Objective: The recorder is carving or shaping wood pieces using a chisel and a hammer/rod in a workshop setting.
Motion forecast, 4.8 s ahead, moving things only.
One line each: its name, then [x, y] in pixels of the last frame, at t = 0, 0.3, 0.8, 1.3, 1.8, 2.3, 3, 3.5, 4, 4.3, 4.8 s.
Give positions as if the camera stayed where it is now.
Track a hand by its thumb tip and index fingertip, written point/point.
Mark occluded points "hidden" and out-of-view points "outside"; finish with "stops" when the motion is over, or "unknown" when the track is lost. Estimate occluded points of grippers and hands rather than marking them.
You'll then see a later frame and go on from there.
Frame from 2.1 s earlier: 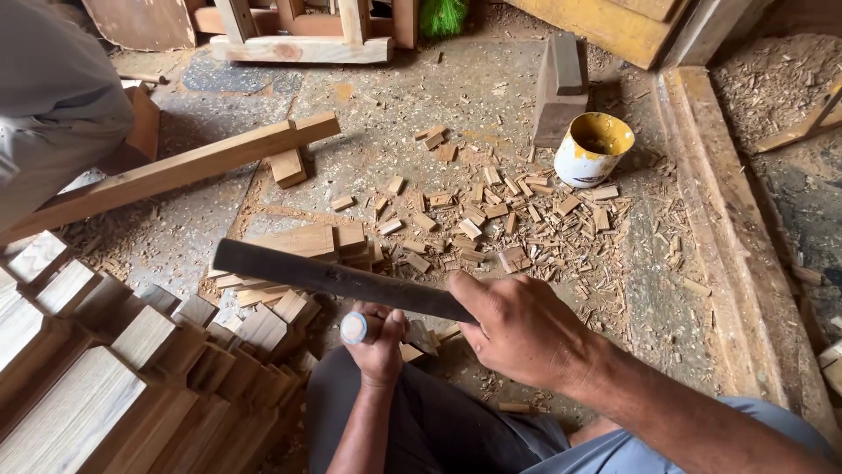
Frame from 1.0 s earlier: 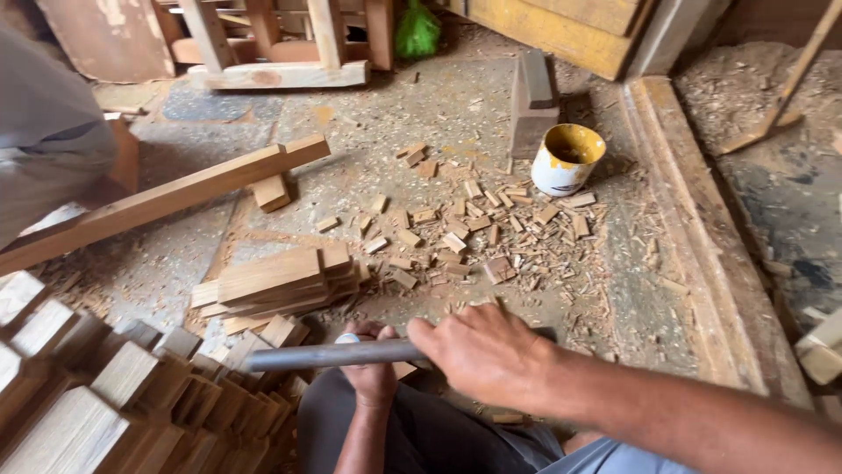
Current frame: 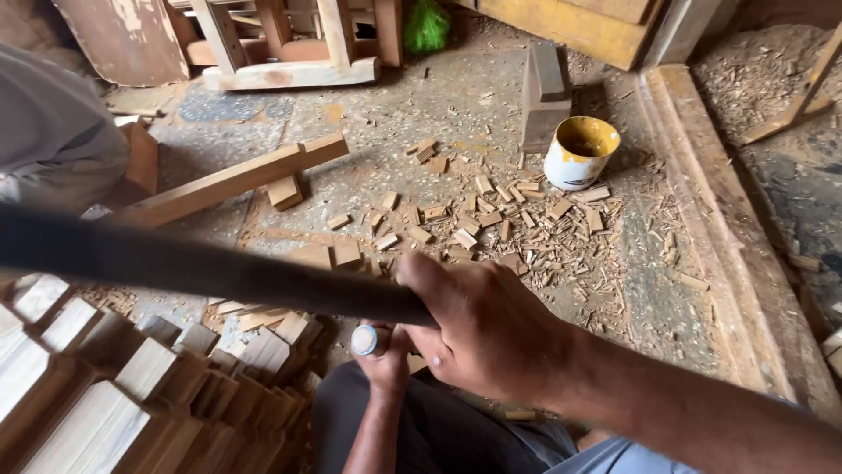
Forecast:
dark metal rod: [263, 280] [434, 325] [381, 266] [490, 336] [578, 297] [538, 317] [525, 313] [548, 315] [548, 313] [553, 263] [600, 174]
wood-handled chisel with blue rings: [372, 341] [367, 339] [366, 338] [443, 359] [553, 313] [517, 334] [423, 313] [402, 290] [402, 291] [407, 295] [412, 295]
left hand: [401, 326]/[393, 326] [398, 327]/[394, 323] [397, 322]/[387, 328] [458, 346]/[440, 340] [428, 359]/[404, 338] [409, 371]/[416, 352] [439, 287]/[426, 272] [424, 265]/[413, 268] [423, 264]/[413, 258] [425, 270]/[420, 271] [431, 276]/[424, 281]
right hand: [417, 302]/[411, 293] [506, 347]/[491, 341] [448, 336]/[458, 329] [493, 402]/[487, 368] [546, 340]/[546, 320] [515, 363]/[518, 347] [504, 364]/[507, 345] [529, 364]/[534, 362] [528, 365]/[536, 364] [530, 330]/[537, 331] [573, 163]/[578, 163]

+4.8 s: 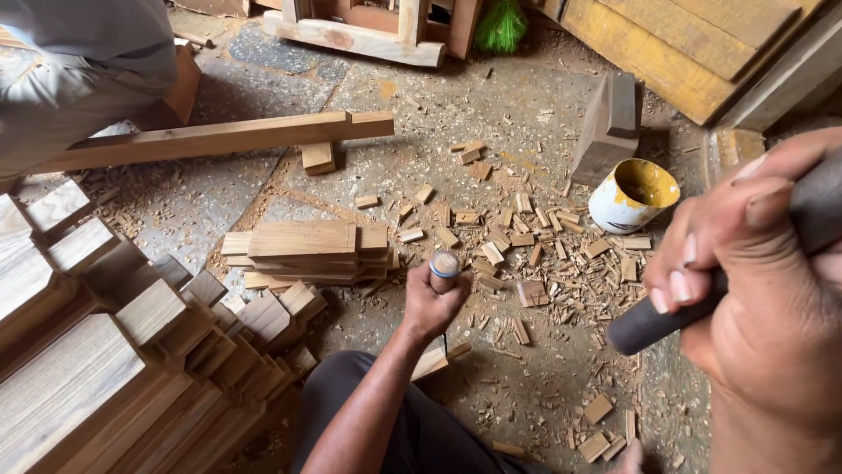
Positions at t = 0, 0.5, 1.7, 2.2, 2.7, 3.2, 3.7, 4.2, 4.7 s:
dark metal rod: [783, 230] [744, 169] [810, 210] [606, 339] [725, 314] [578, 327] [458, 273] [452, 318] [534, 318]
wood-handled chisel with blue rings: [443, 292] [451, 302] [440, 315] [484, 288] [512, 297] [418, 311] [412, 301] [421, 319] [487, 341]
left hand: [468, 277]/[459, 280] [478, 291]/[463, 297] [472, 305]/[457, 306] [521, 285]/[510, 256] [547, 293]/[539, 289] [451, 295]/[438, 292] [436, 289]/[435, 284] [452, 317]/[440, 311] [524, 325]/[512, 321]
right hand: [756, 210]/[744, 209] [647, 194]/[644, 205] [654, 226]/[654, 245] [580, 372]/[593, 378] [670, 335]/[680, 341] [565, 365]/[576, 363] [502, 349]/[513, 336] [520, 356]/[512, 343] [515, 375]/[525, 338]

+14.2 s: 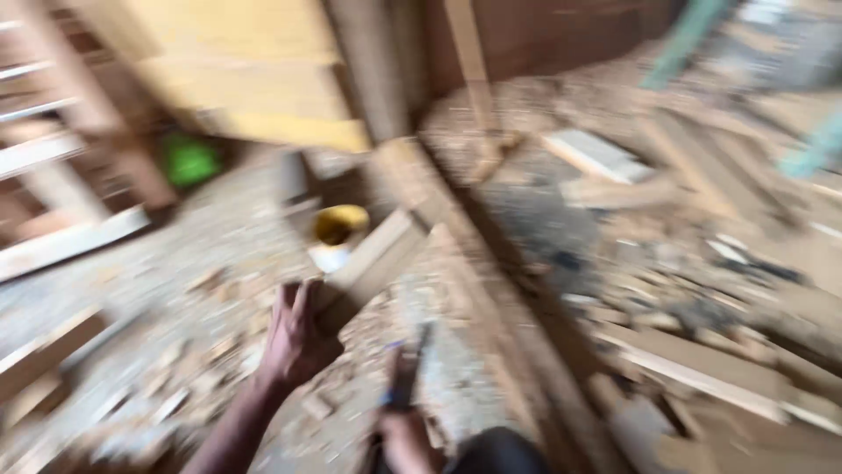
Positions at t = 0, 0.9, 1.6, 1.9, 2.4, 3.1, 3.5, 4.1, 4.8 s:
dark metal rod: [410, 382] [395, 424] [346, 413] [309, 443] [352, 424] [199, 376] outside [243, 473] [422, 353]
wood-handled chisel with blue rings: [393, 392] [376, 417] [327, 448] outside [185, 472] outside outside outside [322, 412]
short wooden piece with tenon ends: [362, 274] outside outside stops
left hand: [330, 340]/[324, 287] outside/[236, 456] outside/[241, 468] [207, 471]/[220, 448] [202, 429]/[190, 416] [215, 470]/outside outside outside [358, 393]/[349, 381]
right hand: [382, 426]/[384, 429] [369, 420]/[373, 426] outside/[330, 447] outside outside/[354, 465] outside/[200, 461] outside outside [400, 391]/[415, 383]

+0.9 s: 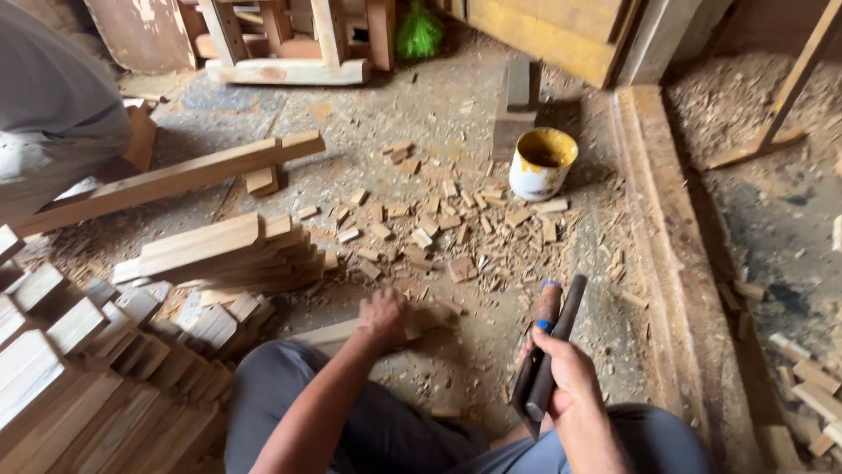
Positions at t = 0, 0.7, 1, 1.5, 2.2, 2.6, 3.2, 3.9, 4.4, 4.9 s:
dark metal rod: [556, 348] [555, 311] [511, 316] [534, 325] [564, 207] [417, 320] [443, 307] [646, 304] [551, 339] [493, 310]
wood-handled chisel with blue rings: [541, 332] [525, 329] [429, 321] [400, 282] [402, 304] [399, 327] [394, 307] [491, 302] [471, 304] [385, 304]
short wooden piece with tenon ends: [368, 329] [389, 352] stops
left hand: [416, 342]/[402, 295] [447, 329]/[426, 304] [452, 288]/[455, 279] [428, 258]/[416, 244] [432, 292]/[418, 294] [432, 318]/[428, 316] [426, 302]/[412, 301] [531, 304]/[524, 291] [505, 306]/[506, 289] [418, 300]/[403, 302]
right hand: [536, 331]/[533, 337] [507, 341]/[524, 330] [479, 360]/[495, 346] [504, 363]/[519, 356] [500, 292]/[514, 274] [462, 357]/[466, 342] [473, 364]/[480, 356] [604, 323]/[620, 324] [538, 352]/[552, 343] [494, 352]/[506, 354]

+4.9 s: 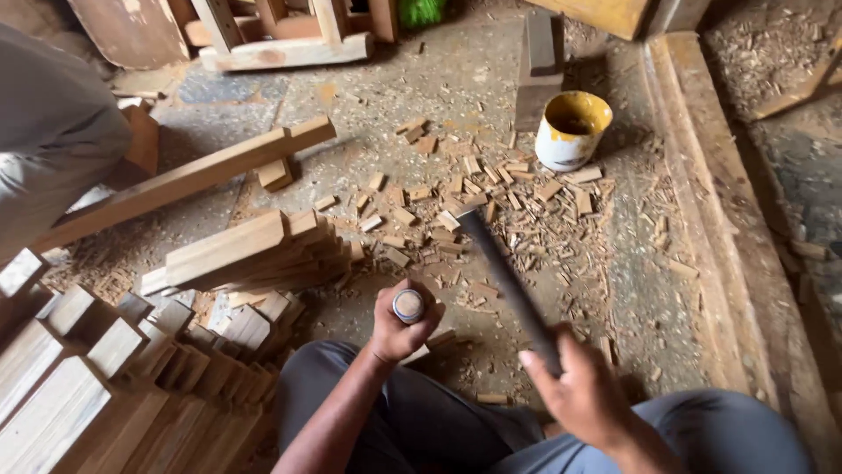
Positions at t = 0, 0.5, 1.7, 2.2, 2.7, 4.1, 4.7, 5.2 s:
dark metal rod: [526, 313] [510, 298] [557, 314] [537, 314] [552, 329] hidden [443, 298] [599, 296]
wood-handled chisel with blue rings: [409, 315] [460, 328] [528, 332] [434, 311] [402, 277] [418, 301] [406, 308] [478, 280]
left hand: [444, 308]/[428, 311] [476, 308]/[460, 300] [412, 349]/[427, 332] [455, 300]/[448, 273] [424, 258]/[413, 259] [438, 292]/[431, 295] [434, 299]/[424, 301] [508, 275]/[502, 259]
right hand: [530, 359]/[544, 361] [491, 358]/[499, 332] [520, 342]/[528, 330] [511, 354]/[523, 343] [525, 359]/[534, 353] [505, 317]/[507, 320] [492, 314]/[488, 299] [572, 319]/[589, 317]

